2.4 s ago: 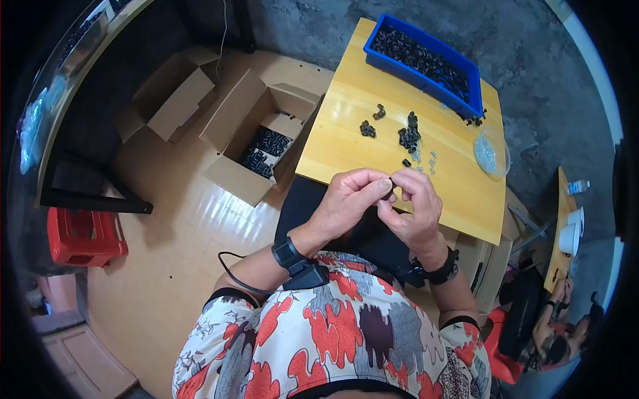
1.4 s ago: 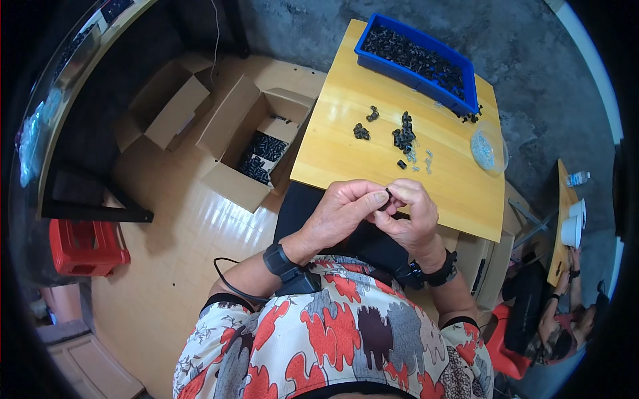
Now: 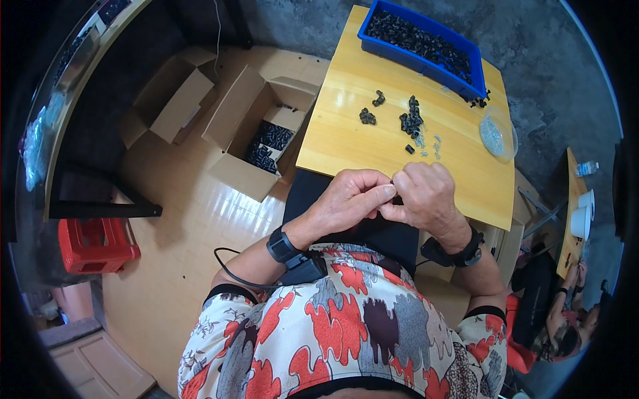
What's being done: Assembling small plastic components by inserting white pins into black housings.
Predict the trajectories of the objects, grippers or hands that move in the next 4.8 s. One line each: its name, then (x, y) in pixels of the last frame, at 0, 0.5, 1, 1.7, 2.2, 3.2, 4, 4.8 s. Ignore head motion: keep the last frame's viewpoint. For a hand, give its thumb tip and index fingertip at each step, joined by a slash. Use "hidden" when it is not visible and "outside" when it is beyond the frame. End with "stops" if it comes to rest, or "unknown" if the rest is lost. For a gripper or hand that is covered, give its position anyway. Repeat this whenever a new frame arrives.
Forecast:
left hand: (391, 190)/(394, 199) (394, 201)/(390, 211) (392, 205)/(391, 213) (390, 196)/(394, 188) (389, 189)/(396, 191) (389, 205)/(396, 192) (390, 199)/(397, 189) (388, 197)/(394, 188)
right hand: (382, 201)/(408, 190) (390, 204)/(411, 195) (390, 207)/(409, 198) (387, 208)/(397, 172) (386, 212)/(394, 168) (399, 196)/(404, 189) (398, 190)/(401, 181) (398, 189)/(402, 185)

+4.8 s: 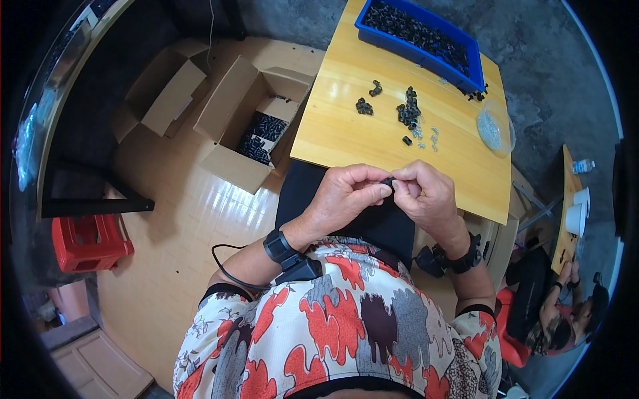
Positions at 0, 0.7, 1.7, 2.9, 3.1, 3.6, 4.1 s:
left hand: (385, 190)/(392, 181) (387, 195)/(394, 187) (382, 178)/(391, 177) (378, 179)/(388, 177) (380, 182)/(390, 180) (378, 187)/(382, 196) (386, 183)/(389, 197)
right hand: (396, 182)/(400, 178) (394, 188)/(398, 184) (381, 188)/(394, 171) (381, 190)/(401, 184) (382, 191)/(401, 185) (377, 191)/(397, 185) (381, 184)/(399, 181)

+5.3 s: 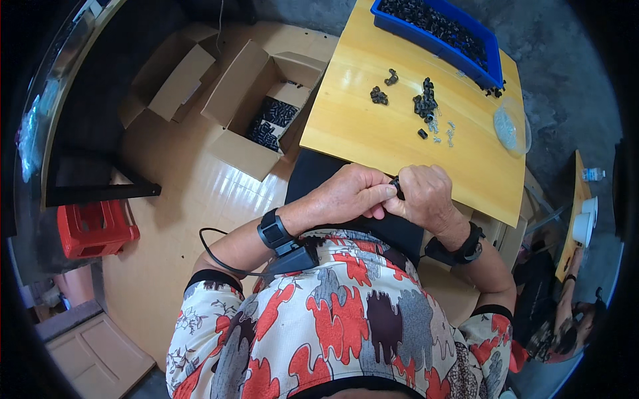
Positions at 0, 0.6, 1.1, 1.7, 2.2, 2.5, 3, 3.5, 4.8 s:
left hand: (393, 187)/(390, 202) (393, 184)/(394, 191) (392, 175)/(394, 175) (390, 181)/(392, 190) (394, 188)/(390, 203) (387, 186)/(388, 195) (384, 170)/(393, 183) (389, 182)/(398, 183) (392, 181)/(399, 183)
right hand: (388, 193)/(412, 188) (386, 195)/(408, 185) (386, 190)/(412, 179) (383, 193)/(412, 182) (378, 203)/(412, 190) (372, 201)/(402, 186) (379, 188)/(391, 158) (384, 196)/(386, 157) (384, 198)/(404, 173)

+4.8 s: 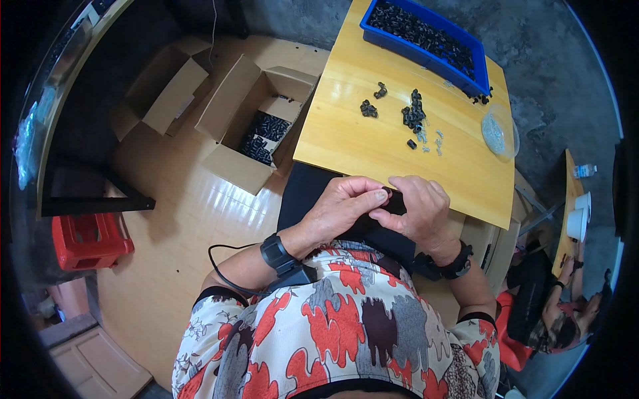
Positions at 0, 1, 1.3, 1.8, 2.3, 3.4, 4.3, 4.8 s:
black plastic housing assembly: (387, 192) (391, 191) (383, 184) (248, 123) hidden hidden hidden hidden
black plastic housing: (411, 144) (411, 144) (411, 144) (411, 144) (409, 147) (384, 163) (383, 157) (382, 154)
left hand: (383, 192)/(391, 193) (386, 196)/(390, 205) (377, 190)/(383, 196) (253, 128)/(245, 121) (334, 142)/(336, 129) (377, 168)/(379, 160) unknown
right hand: (376, 208)/(395, 183) (381, 202)/(404, 198) (378, 196)/(388, 172) (416, 164)/(420, 162) (408, 154)/(412, 148) (425, 157)/(430, 155) (427, 123)/(429, 124) (412, 153)/(417, 150)

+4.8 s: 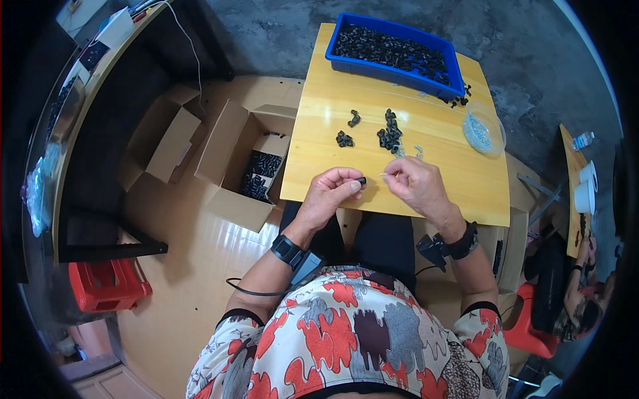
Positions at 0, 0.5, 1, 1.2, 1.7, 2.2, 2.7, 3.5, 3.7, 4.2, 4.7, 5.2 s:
black plastic housing: (360, 182) (364, 190) (354, 192) (351, 190) (342, 189) (322, 180) (342, 186) (357, 199) (359, 203) (358, 212) (362, 212) (361, 207)
small whitish pin: (383, 175) (368, 189) (358, 191) hidden hidden hidden hidden hidden hidden hidden hidden hidden
small black plastic cap: (353, 112) (353, 112) (353, 112) (353, 112) (353, 112) (355, 143) (357, 184) (378, 197) (373, 200) hidden hidden hidden
left hand: (356, 184)/(359, 176) (357, 188)/(364, 182) (347, 192)/(354, 186) (345, 192)/(353, 185) (337, 192)/(343, 186) (318, 185)/(326, 177) (338, 191)/(344, 180) (351, 202)/(358, 192) (354, 204)/(361, 195) (362, 213)/(370, 201) (362, 211)/(371, 205) (358, 206)/(370, 204)
right hand: (389, 175)/(393, 172) (375, 192)/(377, 189) (363, 192)/(360, 187) (362, 192)/(360, 184) (362, 141)/(364, 135) (358, 110)/(362, 107) (357, 187)/(353, 178) (376, 204)/(378, 190) (371, 208)/(374, 197) (370, 211)/(365, 201) (373, 211)/(368, 199) (366, 213)/(360, 197)

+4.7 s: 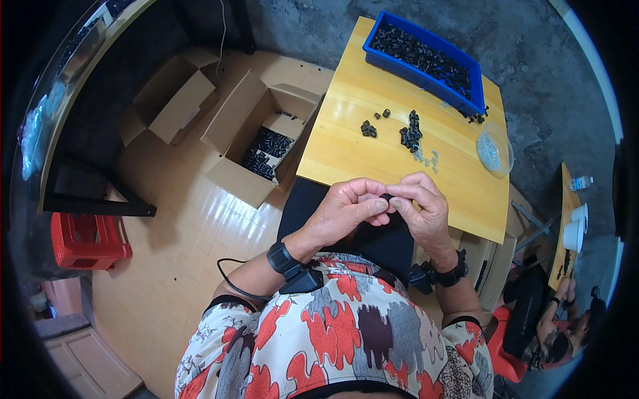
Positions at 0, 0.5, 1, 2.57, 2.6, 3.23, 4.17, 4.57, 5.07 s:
black plastic housing: (385, 199) (385, 193) (385, 187) hidden hidden (386, 196) (390, 192) (390, 189) (385, 181)
left hand: (382, 199)/(390, 195) (378, 193)/(389, 194) (380, 186)/(391, 191) (379, 187)/(389, 194) (379, 188)/(389, 196) (383, 200)/(390, 207) (386, 198)/(391, 205) (386, 193)/(391, 195) (378, 182)/(386, 182)
right hand: (392, 201)/(390, 188) (384, 201)/(382, 185) (378, 200)/(389, 179) (380, 199)/(398, 195) (381, 199)/(399, 195) (380, 207)/(398, 200) (383, 206)/(401, 196) (386, 201)/(397, 181) (377, 204)/(395, 172)

